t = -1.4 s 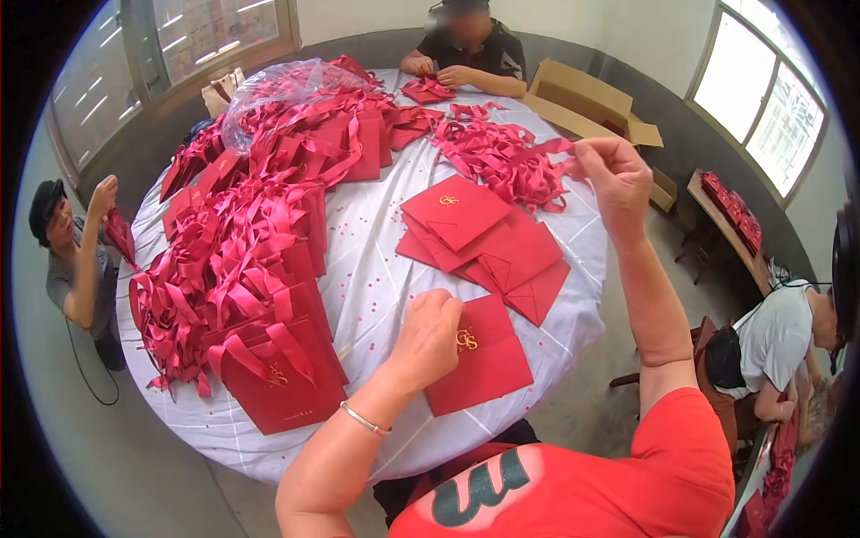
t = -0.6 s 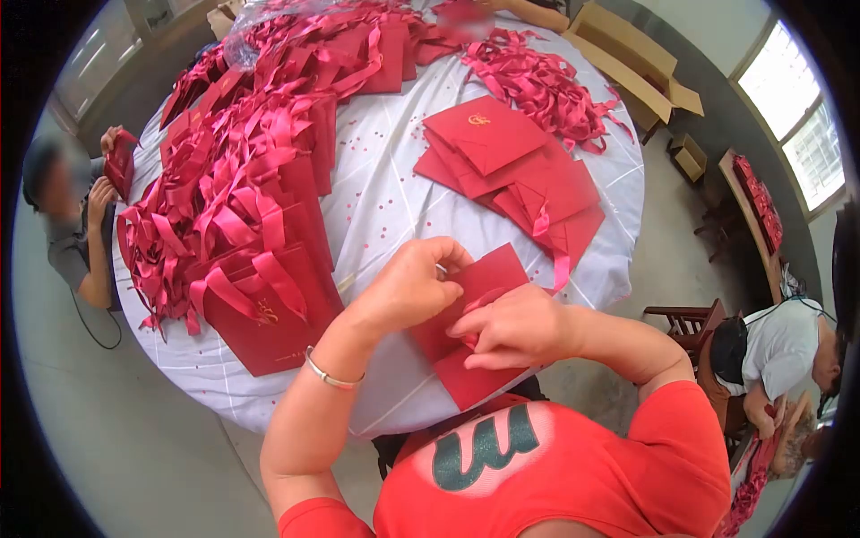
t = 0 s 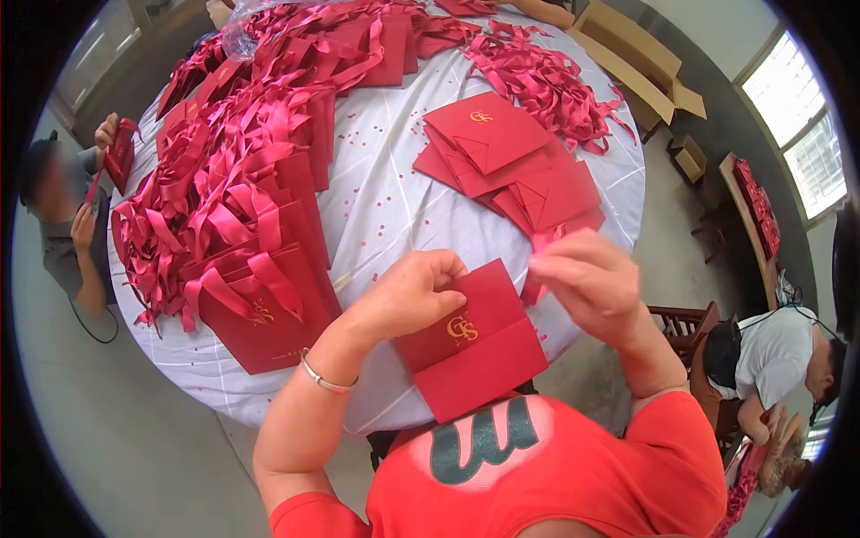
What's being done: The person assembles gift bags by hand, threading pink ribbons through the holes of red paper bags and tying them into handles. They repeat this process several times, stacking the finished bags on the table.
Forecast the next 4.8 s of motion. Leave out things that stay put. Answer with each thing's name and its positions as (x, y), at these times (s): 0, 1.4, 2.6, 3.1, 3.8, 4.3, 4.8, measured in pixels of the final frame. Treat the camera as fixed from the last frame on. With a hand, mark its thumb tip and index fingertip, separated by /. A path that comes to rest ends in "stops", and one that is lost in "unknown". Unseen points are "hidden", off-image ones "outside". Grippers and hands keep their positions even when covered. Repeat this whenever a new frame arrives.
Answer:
red paper gift bag with gold logo: (470, 339) (474, 346) (472, 353) (480, 355) (493, 354) (483, 358) (478, 364)
pink satin ribbon: (536, 276) (552, 233) (548, 241) (521, 312) (503, 309) (520, 302) (569, 317)
left hand: (460, 299)/(463, 291) (467, 298)/(481, 296) (460, 297)/(474, 295) (474, 306)/(473, 293) (481, 309)/(476, 299) (477, 304)/(469, 297) (476, 302)/(468, 299)
right hand: (547, 271)/(543, 263) (512, 304)/(508, 291) (490, 307)/(495, 302) (486, 271)/(480, 268) (468, 221)/(462, 213) (540, 317)/(525, 272) (639, 352)/(637, 326)

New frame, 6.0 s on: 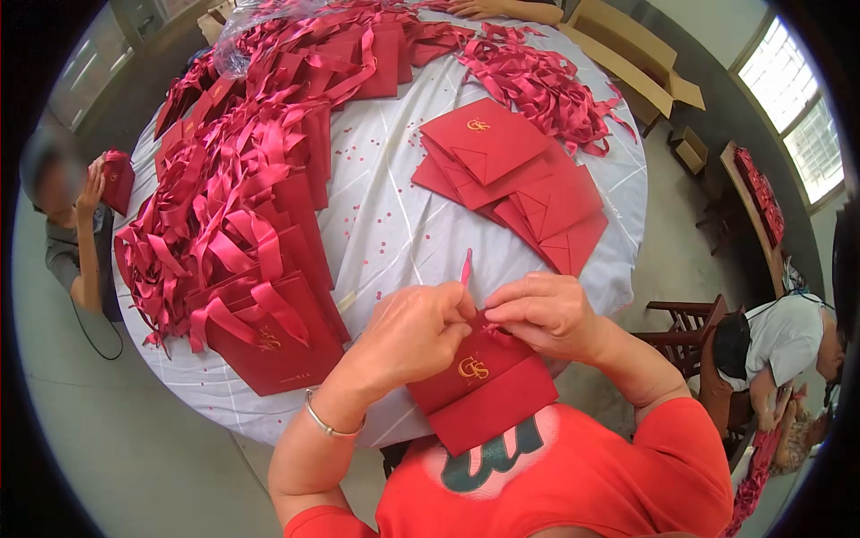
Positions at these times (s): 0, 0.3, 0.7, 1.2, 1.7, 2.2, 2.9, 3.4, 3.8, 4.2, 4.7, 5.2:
red paper gift bag with gold logo: (480, 378) (495, 368) (494, 367) (497, 359) (496, 361) (496, 362) (497, 365) (495, 366) (496, 366) (488, 379) (515, 368) (533, 366)
pink satin ribbon: (494, 330) (519, 315) (521, 315) (492, 289) (490, 288) (494, 290) (495, 292) (494, 293) (495, 294) (506, 303) (538, 340) (564, 338)
left hand: (460, 325)/(461, 319) (450, 333)/(457, 317) (438, 330)/(446, 332) (452, 318)/(465, 320) (442, 321)/(458, 325) (446, 322)/(461, 325) (444, 325)/(461, 329) (445, 329)/(458, 331) (463, 336)/(475, 332) (462, 334)/(474, 331) (467, 337)/(464, 330) (483, 352)/(474, 329)
right hand: (504, 319)/(499, 312) (528, 309)/(524, 301) (527, 303)/(525, 293) (491, 329)/(485, 310) (490, 329)/(489, 319) (492, 334)/(488, 324) (483, 334)/(479, 326) (494, 340)/(491, 333) (487, 338)/(492, 329) (480, 341)/(487, 338) (486, 309)/(479, 304) (492, 332)/(469, 328)

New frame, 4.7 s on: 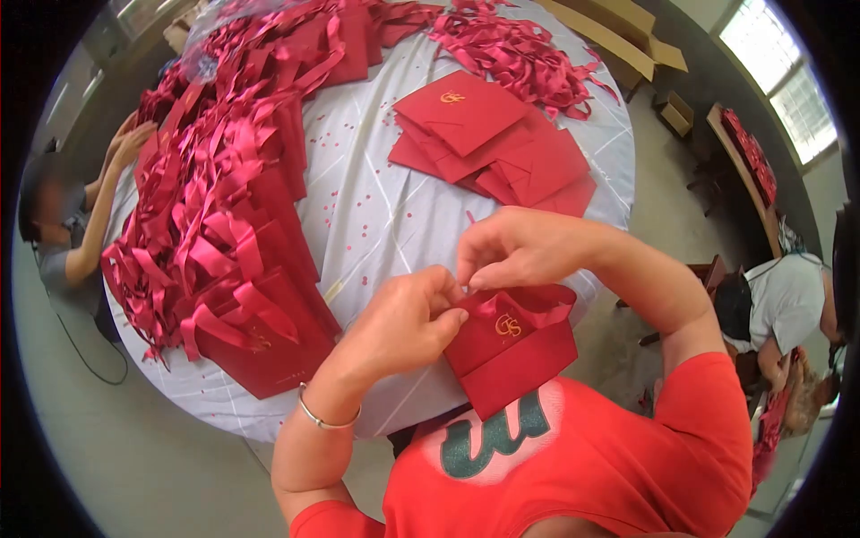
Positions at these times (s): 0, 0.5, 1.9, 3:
red paper gift bag with gold logo: (511, 343) (529, 339) (520, 344) (523, 350)
pink satin ribbon: (532, 312) (560, 308) (497, 312) (470, 271)
left hand: (457, 315)/(453, 307) (475, 328)/(463, 305) (474, 328)/(457, 303) (478, 329)/(474, 311)
right hand: (474, 284)/(467, 279) (483, 307)/(459, 305) (473, 248)/(462, 234) (448, 218)/(448, 208)

